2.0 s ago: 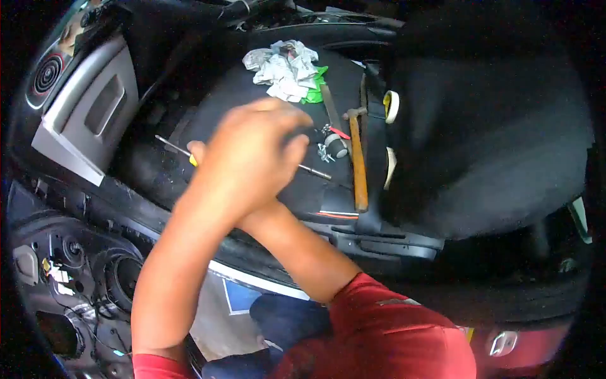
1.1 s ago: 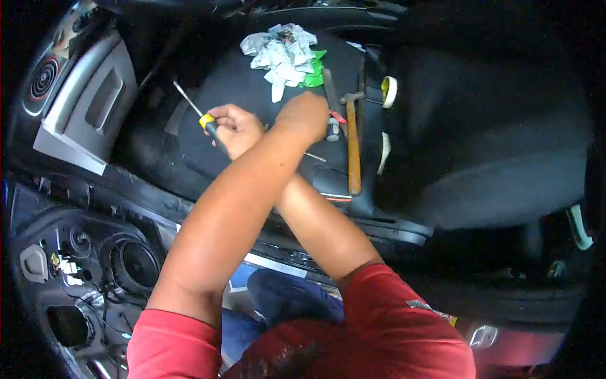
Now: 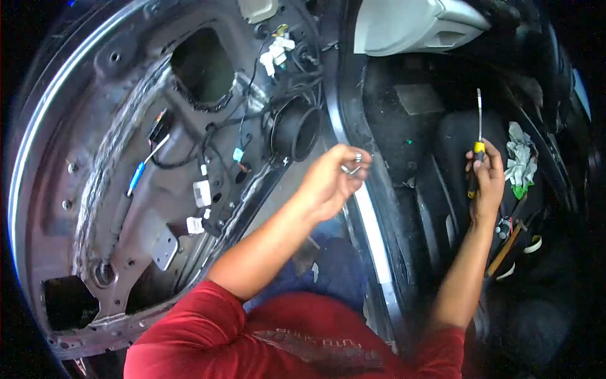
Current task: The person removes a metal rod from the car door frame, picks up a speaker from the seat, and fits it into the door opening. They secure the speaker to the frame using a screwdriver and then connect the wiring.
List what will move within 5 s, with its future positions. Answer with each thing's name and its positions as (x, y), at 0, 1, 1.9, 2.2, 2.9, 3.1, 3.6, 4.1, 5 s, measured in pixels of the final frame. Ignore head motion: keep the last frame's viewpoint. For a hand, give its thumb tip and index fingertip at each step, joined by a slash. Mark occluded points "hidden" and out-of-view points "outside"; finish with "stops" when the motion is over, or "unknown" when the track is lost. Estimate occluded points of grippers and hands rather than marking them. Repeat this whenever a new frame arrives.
yellow and black screwdriver: (479, 148) (347, 209) (344, 206) (341, 206) (332, 179) (325, 170) (321, 159) (318, 154) (318, 143)
small silver screw: hidden (292, 178) (289, 172) (292, 159) (299, 128) (290, 123) (288, 118) (282, 117) (277, 116)
left hand: (353, 150)/(365, 155) (287, 178)/(295, 174) (283, 169)/(289, 169) (282, 166)/(289, 166) (305, 167)/(304, 175) (304, 159)/(302, 171) (306, 153)/(307, 163) (298, 154)/(301, 163) (296, 154)/(299, 164)
right hand: (475, 162)/(478, 143) (364, 225)/(351, 201) (359, 222)/(345, 197) (350, 220)/(339, 197) (336, 189)/(329, 170) (330, 180)/(322, 162) (326, 167)/(318, 151) (323, 162)/(315, 147) (322, 152)/(322, 139)

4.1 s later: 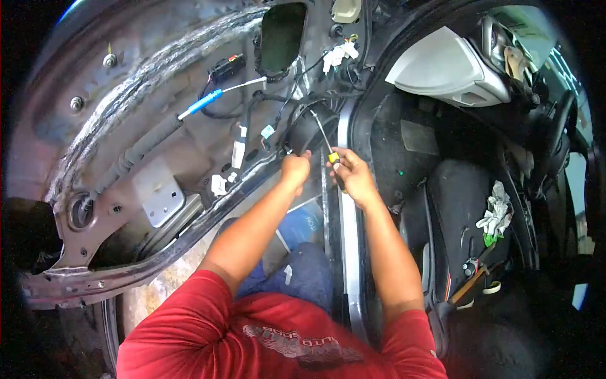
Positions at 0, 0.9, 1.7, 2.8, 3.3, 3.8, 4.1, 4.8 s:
yellow and black screwdriver: (333, 157) (339, 147) (343, 141) (344, 141) (343, 140) (345, 138) (343, 140) (338, 144)
right hand: (336, 166)/(332, 151) (340, 156)/(342, 145) (347, 150)/(357, 146) (345, 153)/(357, 150) (347, 147)/(356, 150) (347, 144)/(360, 140) (347, 149)/(353, 144) (345, 147)/(345, 138)

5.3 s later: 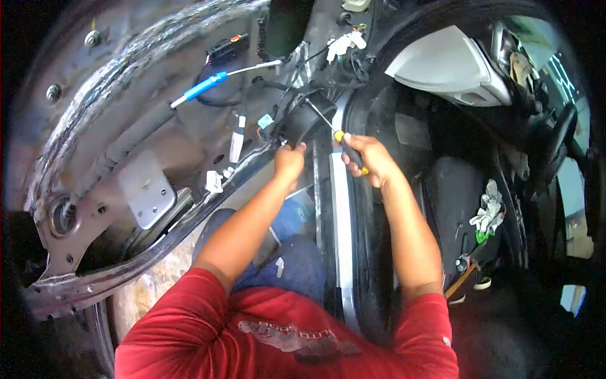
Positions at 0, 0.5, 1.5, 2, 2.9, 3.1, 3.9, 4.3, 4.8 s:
yellow and black screwdriver: (339, 135) (341, 134) (344, 129) (342, 130) (343, 129) (343, 130) (340, 130) (340, 130) (340, 163)
left hand: (304, 142)/(302, 154) (305, 144)/(302, 155) (302, 143)/(301, 153) (303, 144)/(301, 154) (301, 142)/(300, 152) (302, 142)/(302, 150) (296, 156)/(289, 150) (289, 162)/(285, 158) (282, 169)/(287, 167)
right hand: (342, 146)/(339, 146) (346, 140)/(344, 146) (359, 140)/(360, 138) (363, 138)/(362, 144) (360, 141)/(359, 137) (359, 141)/(358, 140) (346, 143)/(345, 129) (345, 137)/(346, 123) (345, 168)/(338, 165)

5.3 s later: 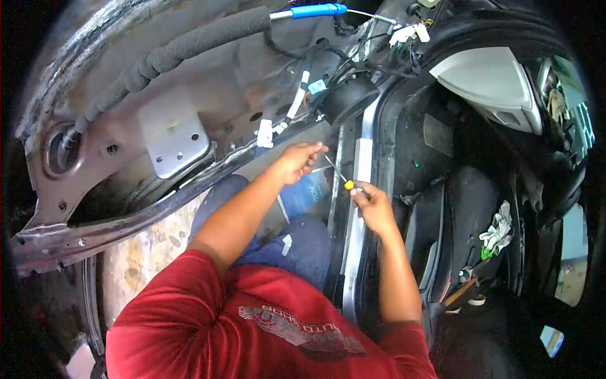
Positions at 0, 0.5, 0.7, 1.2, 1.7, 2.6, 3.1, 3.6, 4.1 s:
yellow and black screwdriver: (348, 185) (353, 184) (351, 184) (350, 180) (339, 166) (336, 155) (341, 153) (339, 154) (344, 156)
left hand: (320, 146)/(325, 151) (320, 148)/(323, 151) (321, 147)/(323, 151) (321, 143)/(325, 145) (321, 128)/(327, 128) (318, 120)/(321, 122) (316, 123)/(319, 124) (316, 124)/(318, 122) (319, 126)/(323, 128)
right hand: (353, 191)/(351, 184) (357, 191)/(357, 183) (356, 191)/(356, 182) (355, 187)/(353, 179) (341, 172)/(338, 168) (342, 157)/(338, 160) (344, 157)/(347, 153) (340, 161)/(342, 161) (349, 159)/(350, 161)

